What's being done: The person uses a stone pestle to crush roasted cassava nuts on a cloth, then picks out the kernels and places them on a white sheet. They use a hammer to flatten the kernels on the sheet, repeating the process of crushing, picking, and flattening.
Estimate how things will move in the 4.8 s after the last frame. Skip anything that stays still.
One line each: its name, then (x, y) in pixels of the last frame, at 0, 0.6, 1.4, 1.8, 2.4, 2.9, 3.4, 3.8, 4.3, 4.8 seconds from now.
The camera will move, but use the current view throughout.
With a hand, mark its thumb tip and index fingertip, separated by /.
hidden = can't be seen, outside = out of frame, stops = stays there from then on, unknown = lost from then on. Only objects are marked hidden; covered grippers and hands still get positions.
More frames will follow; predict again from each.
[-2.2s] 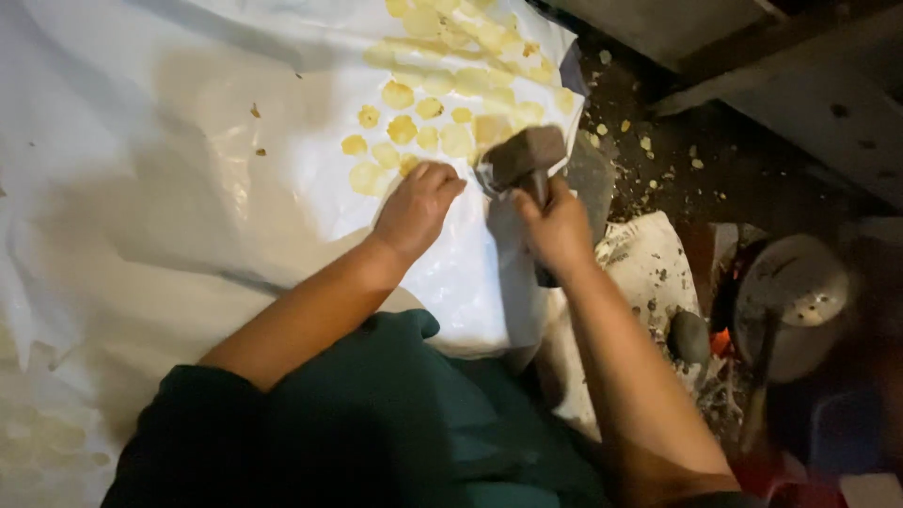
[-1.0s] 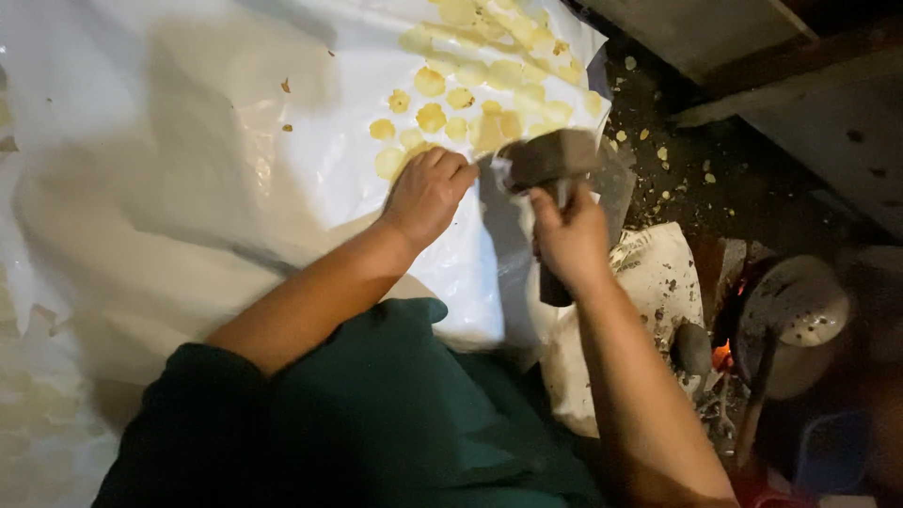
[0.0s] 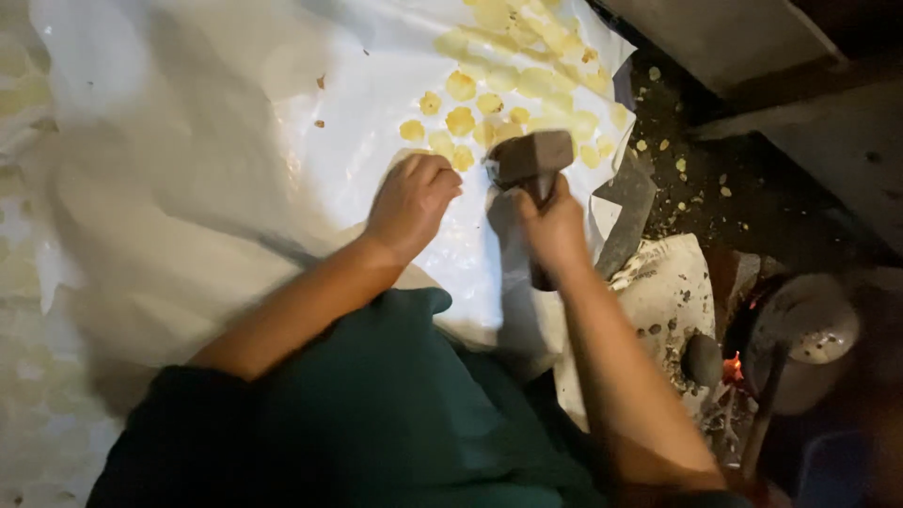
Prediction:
square-headed hammer: (535, 176) (512, 185) (573, 154) (498, 200) (689, 130) (503, 198) (494, 191) (678, 140) (496, 183) (502, 168)
left hand: (460, 189)/(458, 184) (455, 202)/(452, 168) (461, 186)/(456, 176) (436, 178)/(437, 168) (469, 179)/(464, 175) (431, 215)/(431, 181) (415, 184)/(411, 177) (441, 192)/(436, 183) (393, 153)/(389, 139) (404, 164)/(387, 159)
right hand: (519, 195)/(543, 187) (500, 209)/(527, 197) (544, 163)/(560, 174) (483, 221)/(513, 208) (662, 166)/(634, 195) (483, 208)/(513, 208) (478, 211)/(507, 200) (623, 189)/(585, 164) (480, 204)/(499, 204) (489, 184)/(502, 186)

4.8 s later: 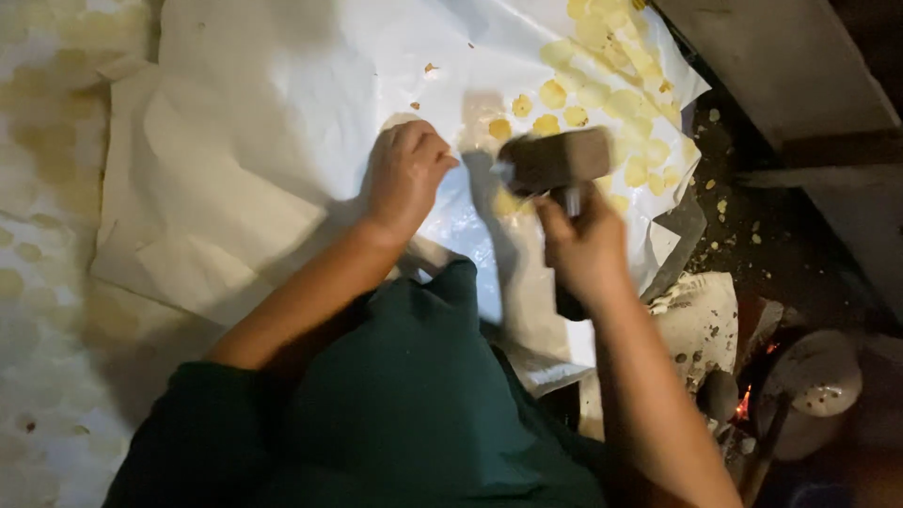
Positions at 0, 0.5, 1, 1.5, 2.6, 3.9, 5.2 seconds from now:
square-headed hammer: (562, 186) (494, 194) (503, 188) (750, 81) (628, 74) (486, 162) (581, 293)
left hand: (460, 163)/(446, 155) (439, 152)/(437, 148) (431, 154)/(436, 146) (468, 149)/(477, 102) (449, 168)/(448, 123) (418, 182)/(412, 137) unknown
right hand: (546, 200)/(557, 203) (486, 220)/(514, 211) (493, 210)/(521, 202) (717, 108)/(751, 105) (594, 132)/(635, 159) (476, 184)/(498, 184) (546, 305)/(564, 292)

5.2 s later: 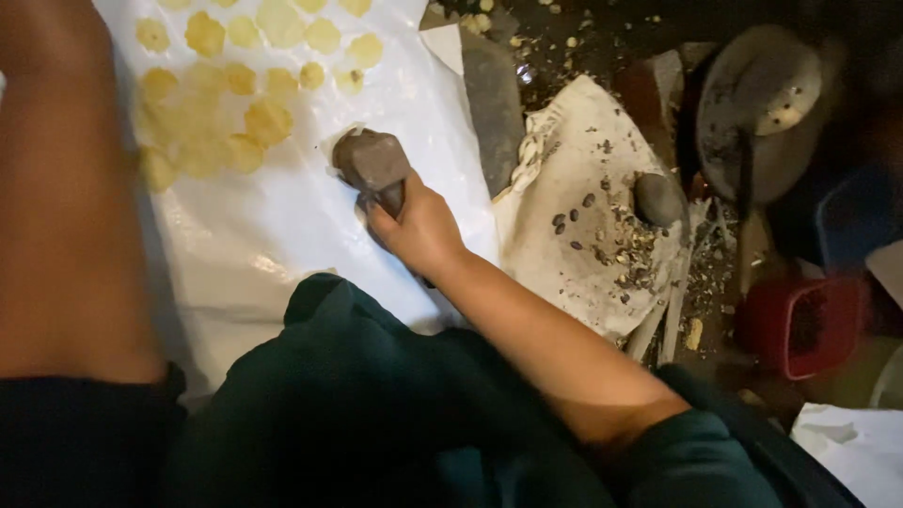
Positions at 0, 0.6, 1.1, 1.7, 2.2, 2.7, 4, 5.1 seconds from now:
square-headed hammer: (381, 181) (374, 135) stops
round grey stone pestle: (656, 199) (670, 207) (659, 178) (611, 185) (596, 178) (588, 197) (599, 192) (584, 179)
right hand: (374, 216)/(394, 182) (667, 240)/(660, 219) (638, 201)/(665, 167) (604, 198)/(621, 172) (590, 198)/(606, 166) (580, 206)/(600, 183) (588, 208)/(598, 176) (564, 198)/(568, 162)

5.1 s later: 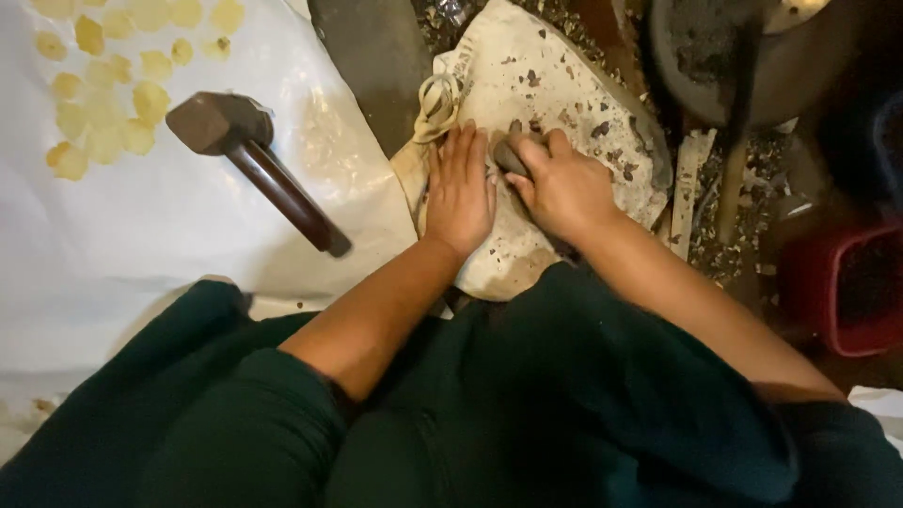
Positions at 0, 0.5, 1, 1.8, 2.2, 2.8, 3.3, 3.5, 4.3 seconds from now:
round grey stone pestle: (518, 154) (539, 158) (617, 147) (599, 163) (647, 191) stops
left hand: (493, 181)/(484, 134) (500, 184)/(496, 138) (494, 186)/(501, 141) (495, 184)/(503, 143) (495, 180)/(505, 142) (497, 176)/(506, 139) (496, 175)/(505, 140) (497, 174)/(507, 140) (510, 182)/(529, 163)
right hand: (517, 178)/(516, 136) (527, 184)/(544, 143) (605, 158)/(628, 131) (588, 183)/(594, 145) (588, 202)/(591, 201) (574, 240)/(580, 227) (564, 229)/(567, 217) (573, 211)/(575, 206) (572, 205)/(573, 195)

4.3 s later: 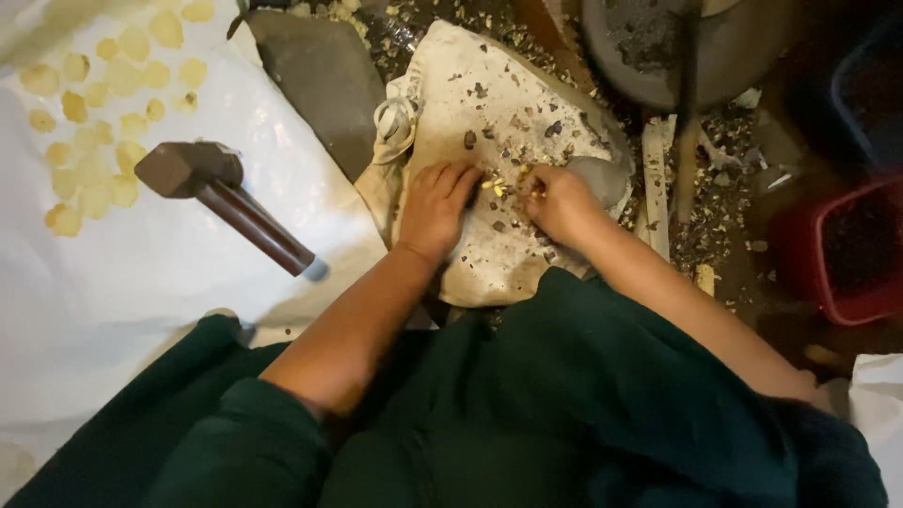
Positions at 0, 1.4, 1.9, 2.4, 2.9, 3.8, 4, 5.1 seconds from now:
square-headed hammer: (219, 196) (219, 196) (219, 196) (240, 163) outside (214, 79) outside (222, 92)
handful of yellow kernels: (498, 183) (531, 172) (314, 72) hidden hidden hidden hidden hidden
left hand: (466, 187)/(482, 167) (508, 147)/(520, 151) (316, 12)/(365, 17) (123, 149)/(129, 122) (224, 112)/(217, 111) (202, 134)/(186, 129) (201, 135)/(187, 127) (173, 164)/(163, 161)
right hand: (532, 201)/(532, 191) (549, 173)/(538, 157) (588, 173)/(581, 147) (233, 197)/(263, 155) (174, 59)/(206, 38) (203, 103)/(231, 83) (103, 36)/(147, 23) (227, 133)/(250, 97)

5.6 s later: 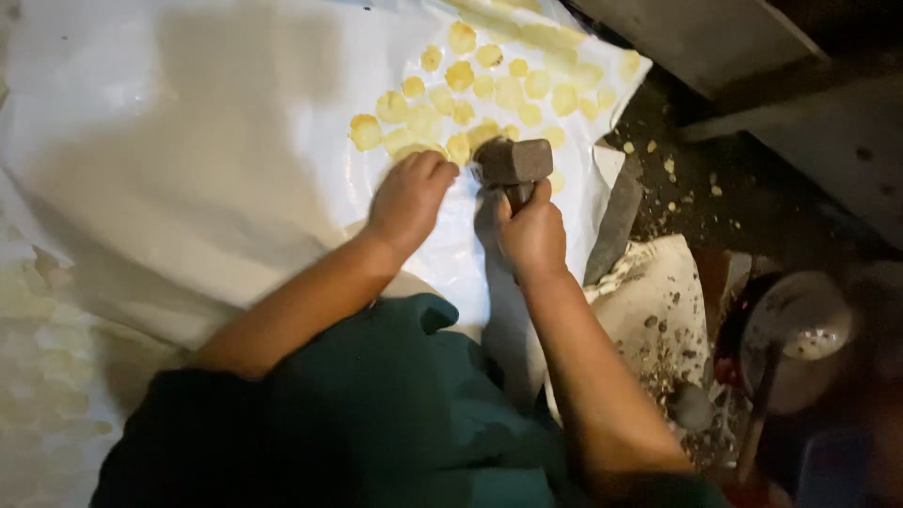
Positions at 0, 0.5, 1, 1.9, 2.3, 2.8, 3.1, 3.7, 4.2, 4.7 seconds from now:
square-headed hammer: (516, 179) (507, 182) (526, 179) (515, 168) (507, 240) (529, 232) stops
long-handled perforated ladle: (772, 370) (772, 370) (772, 370) (772, 370) (772, 370) (772, 370) (725, 399) (777, 418) (795, 412) (771, 407)
left hand: (458, 190)/(458, 180) (447, 189)/(444, 183) (449, 185)/(444, 167) (430, 183)/(419, 145) (429, 189)/(409, 134) (430, 173)/(417, 113) (312, 114)/(280, 116) (548, 427)/(578, 378) (650, 364)/(670, 330) (648, 362)/(670, 330)
right hand: (502, 199)/(522, 215) (495, 205)/(523, 201) (520, 192)/(539, 200) (492, 197)/(521, 197) (498, 258)/(524, 252) (684, 316)/(686, 314) (703, 443)/(701, 467) (762, 477)/(755, 470) (764, 468)/(778, 453) (786, 475)/(773, 454)

